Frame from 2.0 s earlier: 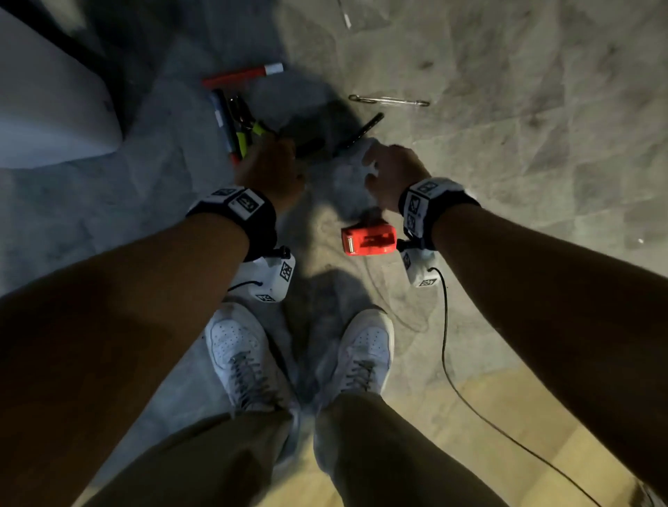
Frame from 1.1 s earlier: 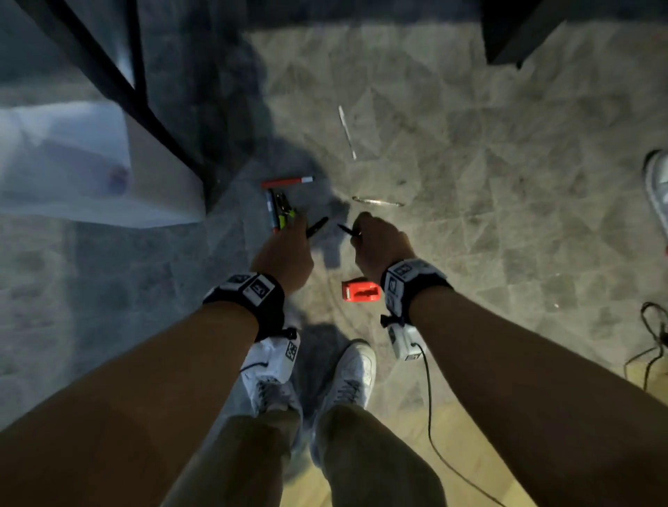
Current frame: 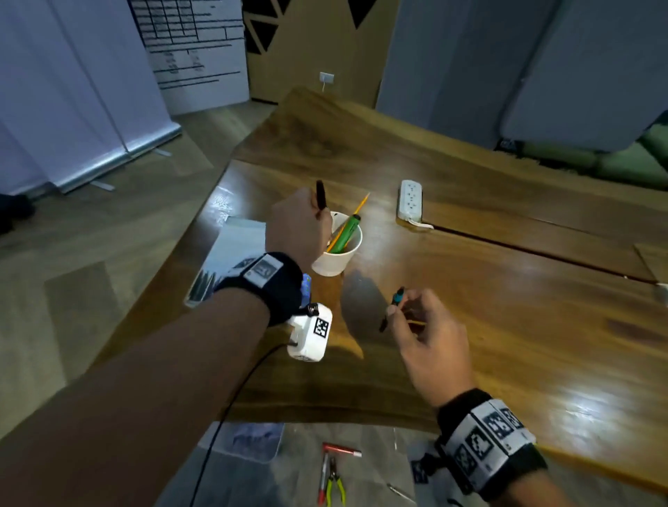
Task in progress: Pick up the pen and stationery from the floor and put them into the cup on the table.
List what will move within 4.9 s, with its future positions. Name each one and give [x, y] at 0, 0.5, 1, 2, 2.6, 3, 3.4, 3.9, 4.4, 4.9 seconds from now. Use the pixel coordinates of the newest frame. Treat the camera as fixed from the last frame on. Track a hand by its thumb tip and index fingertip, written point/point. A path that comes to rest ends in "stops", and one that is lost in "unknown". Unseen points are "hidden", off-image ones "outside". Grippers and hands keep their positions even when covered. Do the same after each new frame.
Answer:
black-capped marker: [320, 201] [344, 227] stops
black and teal pen: [392, 308] [354, 208] [323, 228] stops
gray marker with red cap: [324, 479] [324, 479] [324, 479] [324, 479] [324, 479] [327, 466] [331, 487] outside outside [336, 275]
clear pen: [402, 493] [402, 493] [402, 493] [402, 493] [402, 493] [401, 494] [389, 492] outside outside [388, 355]
left hand: [326, 212]/[319, 212] [299, 246]/[292, 240] unknown
right hand: [390, 309]/[396, 308] [347, 207]/[352, 204] unknown

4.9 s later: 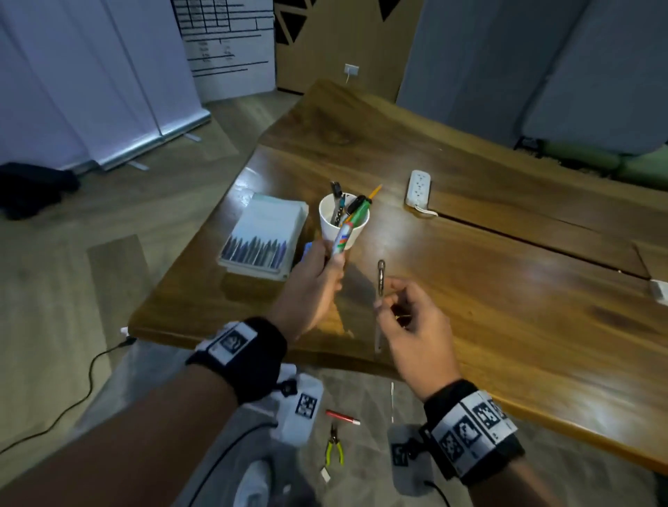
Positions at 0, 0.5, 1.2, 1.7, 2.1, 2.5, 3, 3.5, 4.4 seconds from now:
gray marker with red cap: [341, 239] [348, 192] [353, 208] stops
clear pen: [379, 303] [369, 260] [332, 204] stops
red marker with white cap: [342, 417] [342, 417] [342, 417] [342, 417] [342, 417] [342, 417] [342, 417] [350, 421] [353, 465]
thin white pen: [392, 400] [392, 400] [392, 400] [392, 400] [392, 400] [392, 400] [392, 400] [392, 398] [384, 483]
left hand: [343, 255]/[344, 262] [349, 191]/[345, 181] [314, 219]/[310, 204] [369, 349]/[369, 334] outside/[405, 496] [359, 475]/[368, 462] [348, 438]/[349, 434] [349, 422]/[351, 407] [351, 469]/[345, 467]
right hand: [379, 304]/[378, 289] [366, 254]/[368, 244] [339, 204]/[355, 192] [406, 337]/[411, 328] [454, 494]/[453, 494] [408, 494]/[409, 491] [389, 459]/[390, 460] [385, 415]/[384, 414] [386, 486]/[382, 478]

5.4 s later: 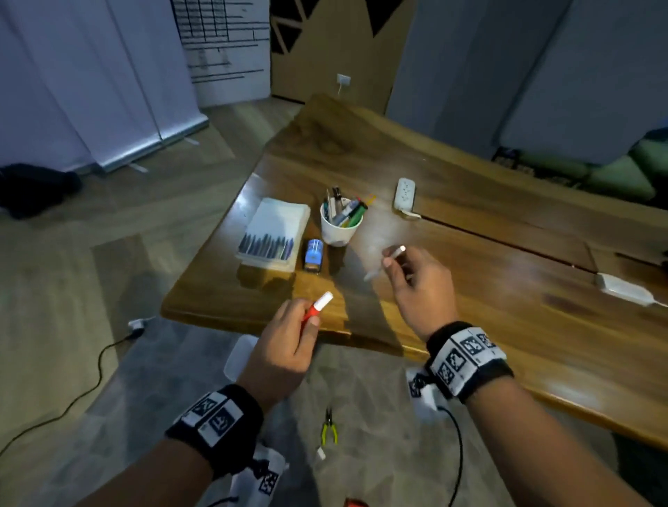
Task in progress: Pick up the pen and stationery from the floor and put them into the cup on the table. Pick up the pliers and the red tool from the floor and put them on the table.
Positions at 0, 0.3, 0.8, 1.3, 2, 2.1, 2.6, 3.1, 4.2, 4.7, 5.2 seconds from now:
red marker with white cap: [313, 309] [292, 263] [330, 193] [340, 204] stops
thin white pen: [385, 262] [356, 192] [351, 210] [351, 210] [351, 210] [351, 210] [351, 210] [351, 210] [351, 210] [351, 210] hidden
small rounded white eraser: [287, 464] [287, 464] [287, 464] [287, 464] [287, 464] [287, 464] [287, 464] [287, 464] [299, 470] [314, 368] [325, 205]
rectangular white eraser: [320, 454] [320, 454] [320, 454] [320, 454] [320, 454] [320, 454] [320, 454] [320, 454] [330, 459] [358, 354] [351, 216]
left hand: [314, 317]/[317, 323] [287, 264]/[290, 256] [327, 193]/[327, 192] [344, 217]/[335, 198] [364, 415]/[360, 400] [364, 445]/[359, 429] [315, 482]/[312, 469] [290, 476]/[285, 459] [301, 475]/[301, 471] [317, 375]/[320, 371] [324, 212]/[327, 206]
right hand: [388, 261]/[386, 260] [361, 183]/[358, 188] [352, 239]/[363, 226] [342, 371]/[338, 368] [376, 447]/[373, 443] [381, 467]/[377, 462] [350, 490]/[349, 485] [319, 471]/[323, 463] [326, 466]/[332, 459] [348, 361]/[362, 358] [346, 218]/[356, 214]

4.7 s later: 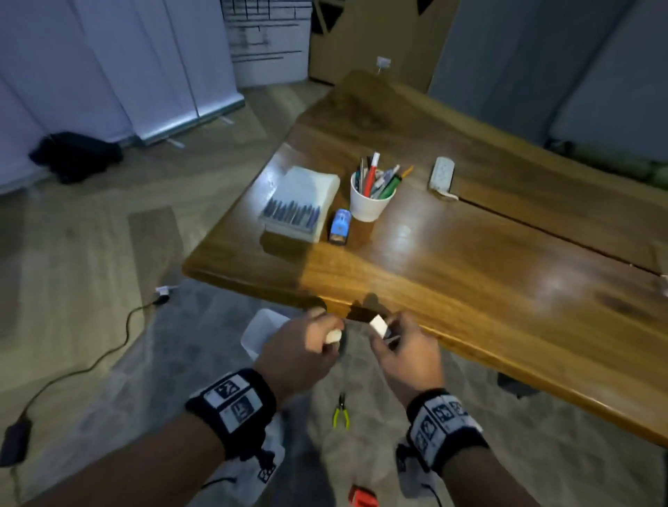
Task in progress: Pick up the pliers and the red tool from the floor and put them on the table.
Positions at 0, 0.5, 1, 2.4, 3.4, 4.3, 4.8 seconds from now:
small rounded white eraser: [333, 336] [357, 171] hidden hidden hidden hidden hidden
rectangular white eraser: [381, 327] [385, 184] [390, 199] hidden hidden hidden hidden
green-handled pliers: [341, 412] [341, 412] [341, 412] [341, 412] [350, 422] [362, 413] [354, 323]
red stapler: [363, 498] [363, 498] [363, 498] [363, 498] [364, 484] [403, 437] [407, 333]
left hand: [335, 344]/[338, 339] [356, 177]/[359, 171] [357, 196]/[363, 180] [346, 455]/[352, 437] [343, 446]/[352, 426] [369, 448]/[366, 429] [364, 362]/[362, 344]
right hand: [370, 333]/[385, 332] [379, 185]/[389, 181] [385, 204]/[393, 188] [372, 505]/[384, 490] [357, 490]/[370, 473] [394, 463]/[399, 423] [397, 357]/[398, 316]

